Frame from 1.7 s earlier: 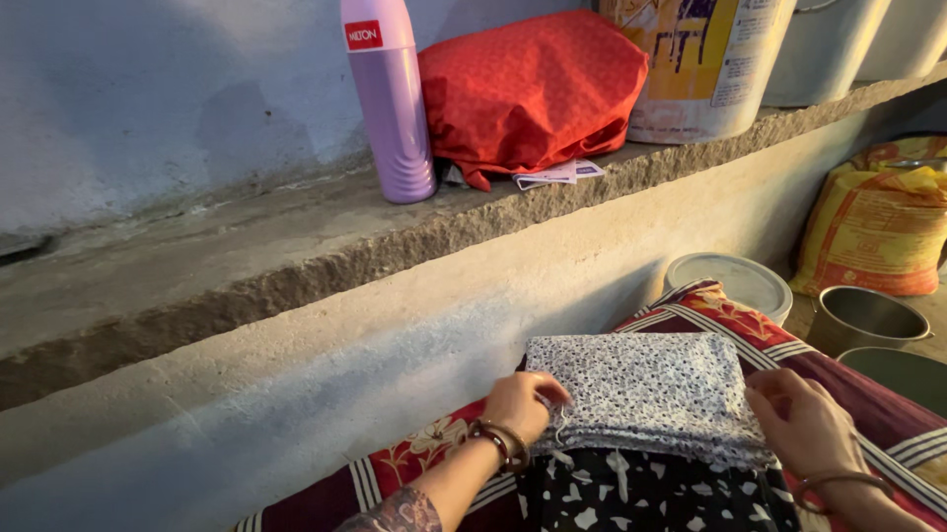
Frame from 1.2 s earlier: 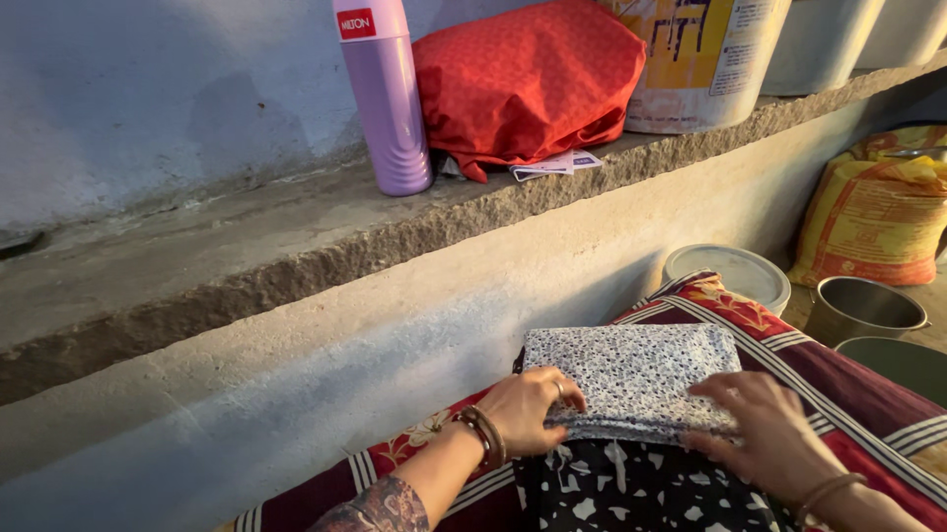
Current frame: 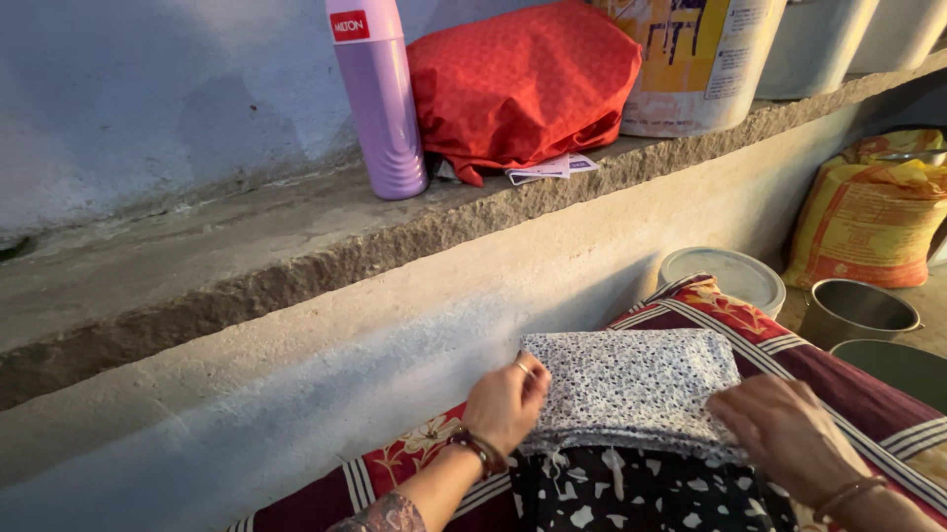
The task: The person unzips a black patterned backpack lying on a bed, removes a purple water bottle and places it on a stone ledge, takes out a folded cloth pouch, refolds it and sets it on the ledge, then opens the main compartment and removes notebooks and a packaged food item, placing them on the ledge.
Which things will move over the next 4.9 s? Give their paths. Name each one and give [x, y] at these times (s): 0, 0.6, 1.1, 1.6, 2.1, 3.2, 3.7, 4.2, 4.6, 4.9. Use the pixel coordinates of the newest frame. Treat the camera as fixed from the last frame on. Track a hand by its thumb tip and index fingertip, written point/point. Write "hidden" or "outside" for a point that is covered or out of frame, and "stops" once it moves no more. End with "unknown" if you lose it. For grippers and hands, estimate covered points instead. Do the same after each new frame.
white floral folded cloth: [629, 389] [634, 397] [629, 375] [634, 400] [643, 420] [625, 272] [614, 392] [618, 394] [621, 394] [628, 392]
left hand: [543, 380]/[543, 381] [527, 348]/[518, 358] [563, 340]/[560, 332] [595, 359]/[615, 324] [575, 358]/[586, 338] [518, 320]/[520, 302] [498, 418]/[504, 406] [530, 423]/[518, 435] [532, 410]/[522, 417] [530, 395]/[505, 416]
right hand: [711, 412]/[706, 400] [678, 451]/[654, 420] [658, 416]/[651, 370] [641, 384]/[633, 297] [678, 406]/[672, 382] [711, 322]/[692, 298] [729, 451]/[699, 416] [746, 458]/[708, 407] [745, 448]/[735, 407] [755, 429]/[784, 414]

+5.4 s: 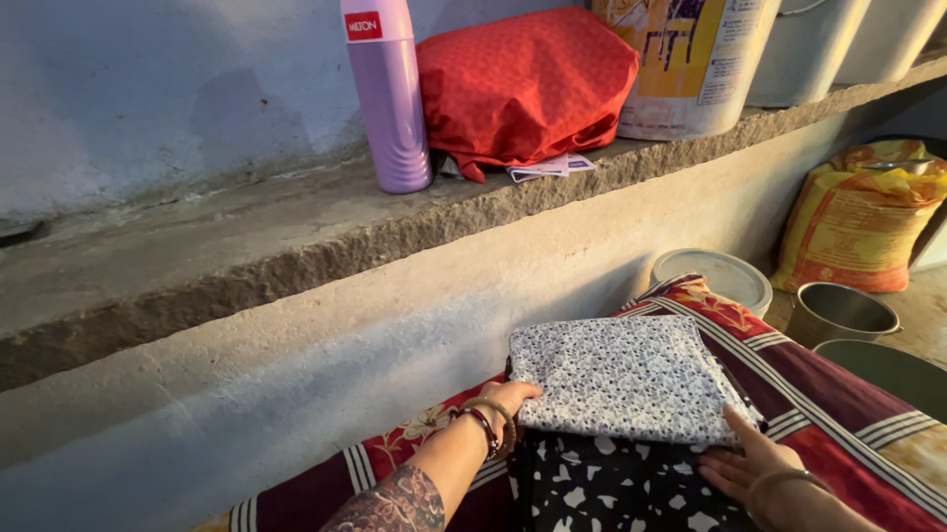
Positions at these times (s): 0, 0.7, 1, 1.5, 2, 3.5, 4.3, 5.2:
white floral folded cloth: [621, 378] [632, 372] [627, 324] [444, 86] [267, 39] [267, 70] [258, 121] [294, 230]
left hand: [541, 389]/[537, 394] [544, 372]/[532, 383] [504, 280]/[507, 298] [217, 9]/[243, 27] outside/[62, 22] outside [13, 8]/[79, 32] [183, 267]/[144, 264]
right hand: [725, 415]/[727, 443] [711, 386]/[710, 391] [712, 292]/[698, 299] outside/[550, 19] outside outside/[377, 9] [360, 64]/[356, 94] [398, 209]/[409, 214]

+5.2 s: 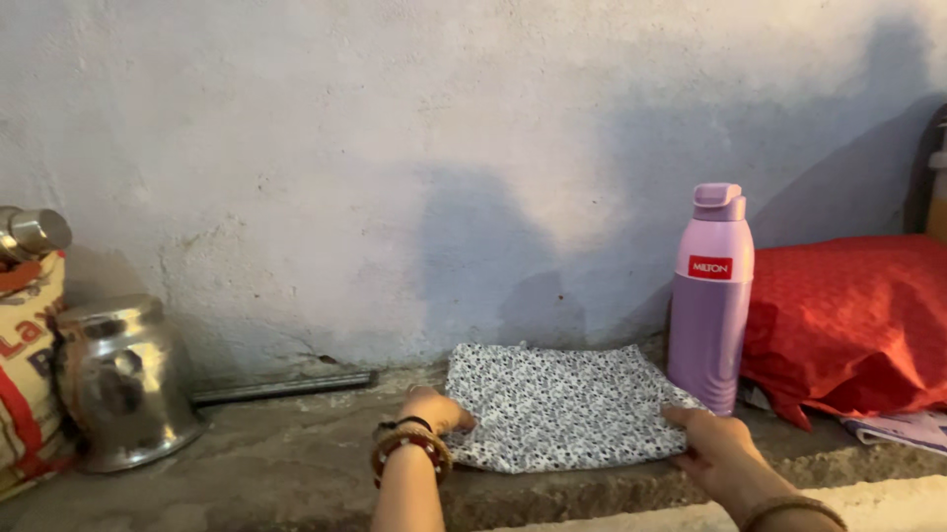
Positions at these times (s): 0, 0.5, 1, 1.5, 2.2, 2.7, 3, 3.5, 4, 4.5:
white floral folded cloth: [562, 406] [555, 409] [575, 406] [591, 402] [570, 407] [576, 401] [573, 403] [544, 407] [519, 405] [535, 409]
purple water bottle: [710, 299] [710, 299] [710, 299] [713, 286] [672, 280] [700, 283] [698, 285] [702, 294] [671, 285] [664, 280]
left hand: [471, 422]/[434, 403] [474, 413]/[484, 376] [485, 402]/[487, 372] [576, 386]/[573, 366] [669, 451]/[662, 428] [480, 416]/[428, 405] [472, 413]/[464, 413] [451, 397]/[415, 388] [597, 394]/[583, 364] [628, 433]/[636, 390]
right hand: [669, 411]/[674, 415] [645, 383]/[647, 333] [710, 367]/[756, 338] [683, 354]/[762, 344] [650, 347]/[709, 316] [657, 348]/[729, 340] [658, 351]/[725, 345] [658, 347]/[732, 340] [640, 340]/[707, 317] [641, 349]/[711, 318]

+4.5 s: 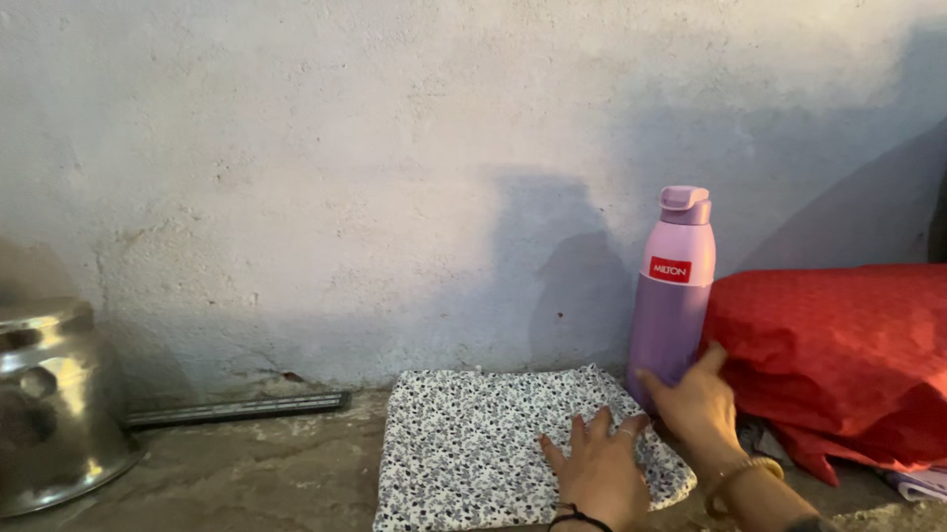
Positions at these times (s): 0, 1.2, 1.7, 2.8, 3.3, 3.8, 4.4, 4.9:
white floral folded cloth: [521, 446] [553, 432] [524, 421] [588, 398] stops
purple water bottle: [669, 299] [672, 359] stops
left hand: [626, 475]/[636, 423] [447, 398]/[437, 377] [482, 418]/[439, 398] outside outside outside outside outside
right hand: [641, 374]/[719, 343] [639, 360]/[639, 355] [570, 438]/[598, 410] outside outside outside outside outside

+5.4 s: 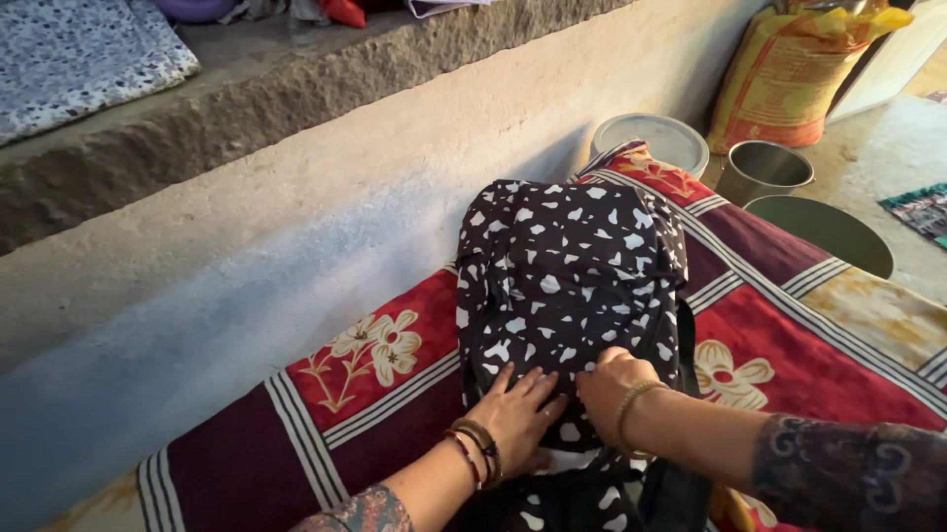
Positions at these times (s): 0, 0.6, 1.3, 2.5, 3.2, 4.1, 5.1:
black patterned backpack: [574, 332] [575, 318] [582, 305] [599, 336] [587, 349] [598, 365] [596, 357]
left hand: [551, 462]/[564, 397] [543, 401]/[554, 391] [567, 347]/[565, 341] [577, 307]/[581, 302] [574, 253]/[592, 225] [552, 277]/[585, 237] [529, 281]/[533, 273]
right hand: [615, 431]/[601, 379] [577, 391]/[559, 350] [578, 376]/[578, 300] [637, 273]/[625, 225] [610, 336]/[595, 286] [614, 357]/[570, 343] [606, 306]/[587, 290]

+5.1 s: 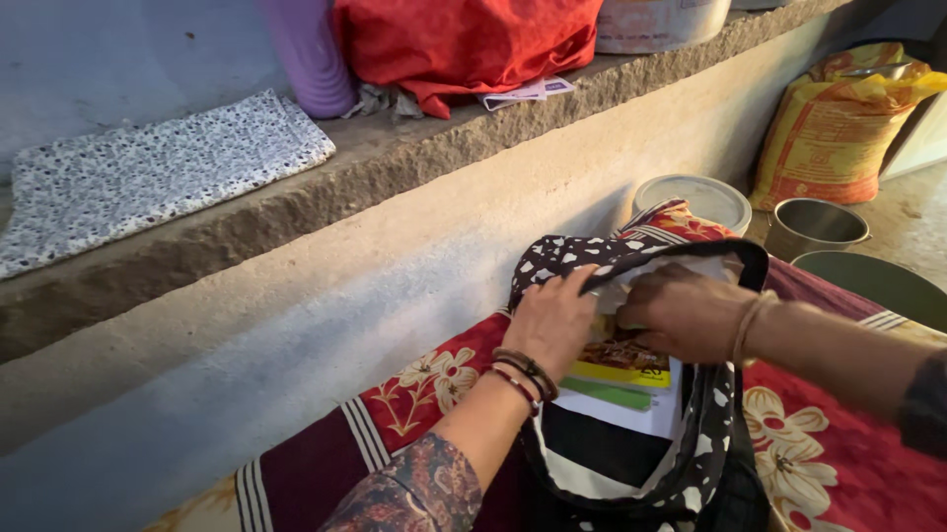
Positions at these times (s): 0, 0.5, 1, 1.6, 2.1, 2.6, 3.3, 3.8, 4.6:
black patterned backpack: [636, 381] [618, 372] [642, 367] [628, 360] [632, 370] [636, 366] [630, 356] [636, 350] [628, 365]
clear plastic food packet: hidden hidden hidden hidden hidden [595, 329] [593, 333] [582, 323] [592, 351]
left hand: [578, 316]/[581, 309] [573, 300]/[588, 283] [594, 296]/[603, 270] [587, 325]/[590, 256] [554, 332]/[556, 293] [584, 262]/[573, 268] [581, 259]/[572, 266] [576, 249]/[569, 253] [568, 261]/[562, 266]
right hand: [646, 340]/[629, 326] [634, 306]/[614, 294] [625, 340]/[628, 324] [661, 330]/[639, 309] [632, 375]/[621, 363] [613, 360]/[606, 320] [602, 346]/[590, 300] [581, 352]/[562, 322] [583, 331]/[584, 321]

